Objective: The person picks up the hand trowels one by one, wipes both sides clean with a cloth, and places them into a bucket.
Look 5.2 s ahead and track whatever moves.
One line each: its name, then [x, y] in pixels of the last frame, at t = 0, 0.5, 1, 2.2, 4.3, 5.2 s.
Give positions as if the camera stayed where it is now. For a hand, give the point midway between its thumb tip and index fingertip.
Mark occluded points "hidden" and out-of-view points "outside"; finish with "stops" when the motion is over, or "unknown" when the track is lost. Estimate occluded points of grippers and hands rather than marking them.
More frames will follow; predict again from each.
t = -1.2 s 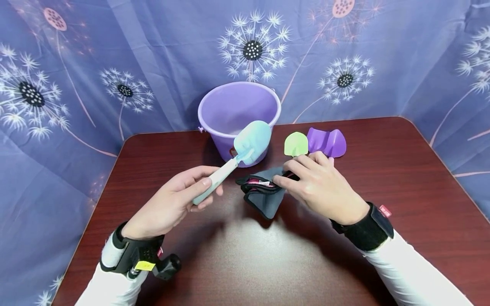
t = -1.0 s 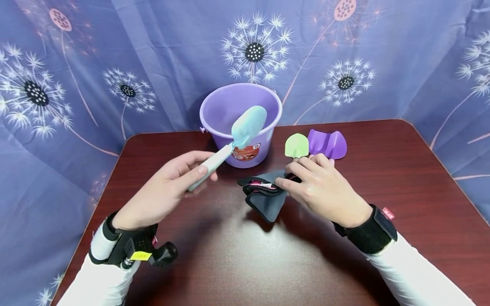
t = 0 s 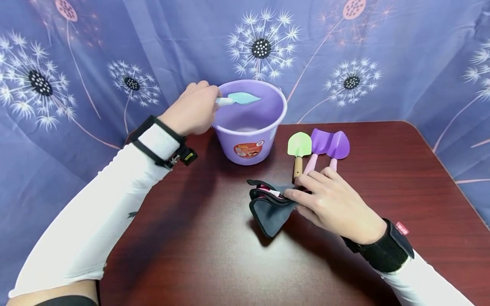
light blue trowel with white handle: [229, 100] [236, 111] [241, 127] [235, 128] stops
green trowel with wooden handle: [299, 154] [299, 154] [299, 154] [299, 154] [296, 150] [291, 163]
folded dark gray cloth: [273, 207] [275, 212] [276, 213] [290, 194] [323, 164] [320, 165]
left hand: [219, 104] [226, 111] [233, 120] [252, 89] [299, 163] [282, 172]
right hand: [294, 198] [297, 204] [297, 206] [310, 190] [352, 168] [345, 166]

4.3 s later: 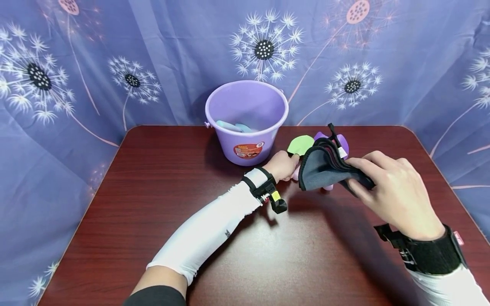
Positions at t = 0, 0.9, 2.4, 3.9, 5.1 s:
green trowel with wooden handle: [297, 151] [292, 164] [257, 175] [258, 161] [254, 174]
folded dark gray cloth: [325, 167] [321, 168] [291, 168] [273, 177] [279, 170]
left hand: [299, 165] [283, 174] [246, 185] [248, 176] [248, 179]
right hand: [353, 170] [346, 168] [312, 165] [290, 178] [295, 168]

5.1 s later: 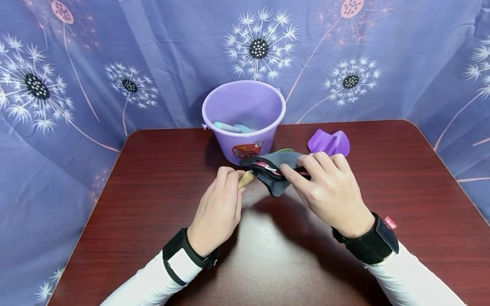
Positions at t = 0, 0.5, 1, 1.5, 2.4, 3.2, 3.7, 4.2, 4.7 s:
green trowel with wooden handle: [250, 174] [251, 172] [255, 165] [255, 163] [252, 162] [251, 162] [252, 165] [250, 176] [249, 179]
folded dark gray cloth: [274, 170] [276, 167] [285, 158] [294, 150] [286, 156] [270, 174] stops
right hand: [290, 168] [293, 163] [307, 154] [320, 146] [307, 155] [288, 171] stops

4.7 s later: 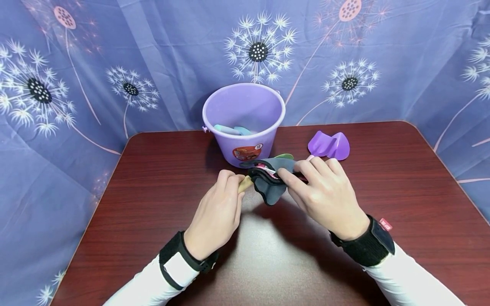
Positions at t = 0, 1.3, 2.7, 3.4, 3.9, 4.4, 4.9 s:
green trowel with wooden handle: [249, 180] [254, 171] [245, 182] [239, 188] [244, 166] [245, 160] [249, 165]
folded dark gray cloth: [272, 178] [281, 166] [275, 163] [269, 166] [266, 172] [267, 185] [269, 188]
left hand: [245, 185] [245, 183] [247, 183] [244, 186] [239, 177] [236, 174] [241, 179]
right hand: [287, 172] [303, 160] [299, 164] [294, 168] [291, 173] [290, 178] [286, 180]

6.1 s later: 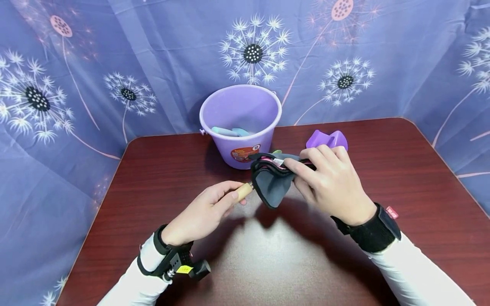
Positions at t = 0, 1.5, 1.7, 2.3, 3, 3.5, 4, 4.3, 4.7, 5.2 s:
folded dark gray cloth: [273, 178] [284, 167] [283, 171] [274, 181] [278, 179] [290, 171] [294, 165] [295, 164] [290, 170] [282, 173]
right hand: [296, 166] [305, 164] [300, 166] [292, 174] [297, 169] [308, 159] [312, 156] [312, 158] [307, 164] [301, 168]

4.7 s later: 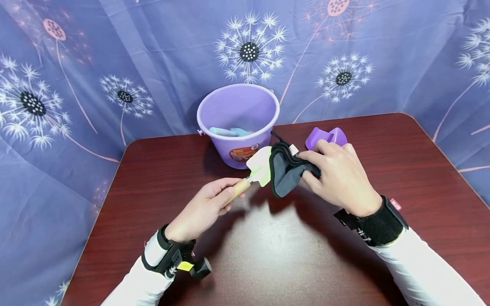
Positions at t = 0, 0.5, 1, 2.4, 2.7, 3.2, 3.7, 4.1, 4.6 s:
green trowel with wooden handle: [253, 177] [248, 177] [244, 175] [241, 176] [242, 177] [243, 181] [244, 188] stops
folded dark gray cloth: [289, 169] [281, 172] [277, 167] [268, 188] [272, 185] [284, 179] [289, 176] [285, 180] [275, 188]
left hand: [245, 185] [241, 185] [238, 185] [235, 183] [235, 183] [233, 188] [234, 193] stops
right hand: [305, 162] [299, 167] [299, 163] [284, 179] [290, 175] [300, 169] [304, 165] [301, 169] [291, 177]

